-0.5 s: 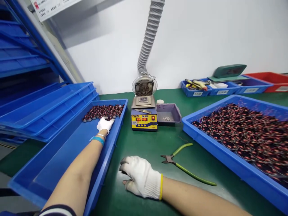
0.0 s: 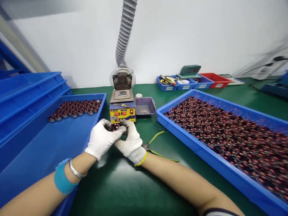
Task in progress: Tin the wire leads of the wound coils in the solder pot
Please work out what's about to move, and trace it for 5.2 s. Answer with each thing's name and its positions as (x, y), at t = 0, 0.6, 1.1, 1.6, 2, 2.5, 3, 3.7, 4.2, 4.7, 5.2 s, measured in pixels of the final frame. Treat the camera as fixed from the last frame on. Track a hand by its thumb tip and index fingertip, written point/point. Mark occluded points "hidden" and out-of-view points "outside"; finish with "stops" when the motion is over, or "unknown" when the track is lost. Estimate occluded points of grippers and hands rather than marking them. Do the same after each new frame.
copper-wound coil with wire leads: (115, 127) (121, 133) (120, 132) (123, 128) (121, 131) (124, 127) (124, 130) (126, 130) (126, 132) stops
left hand: (123, 127)/(113, 126) (121, 127)/(119, 125) (104, 120)/(104, 119) (110, 121)/(113, 121) (109, 122)/(108, 122) (105, 122)/(106, 118) (106, 130)/(108, 128) (101, 130)/(104, 128) (101, 129)/(103, 132) (106, 131)/(107, 133) (104, 131)/(106, 132)
right hand: (116, 137)/(120, 122) (118, 138)/(118, 126) (117, 138)/(120, 126) (119, 134)/(123, 122) (117, 136)/(122, 125) (123, 133)/(124, 120) (124, 135)/(122, 122) (127, 134)/(124, 123) (126, 136)/(123, 125) (125, 138)/(121, 126) (125, 139)/(121, 127)

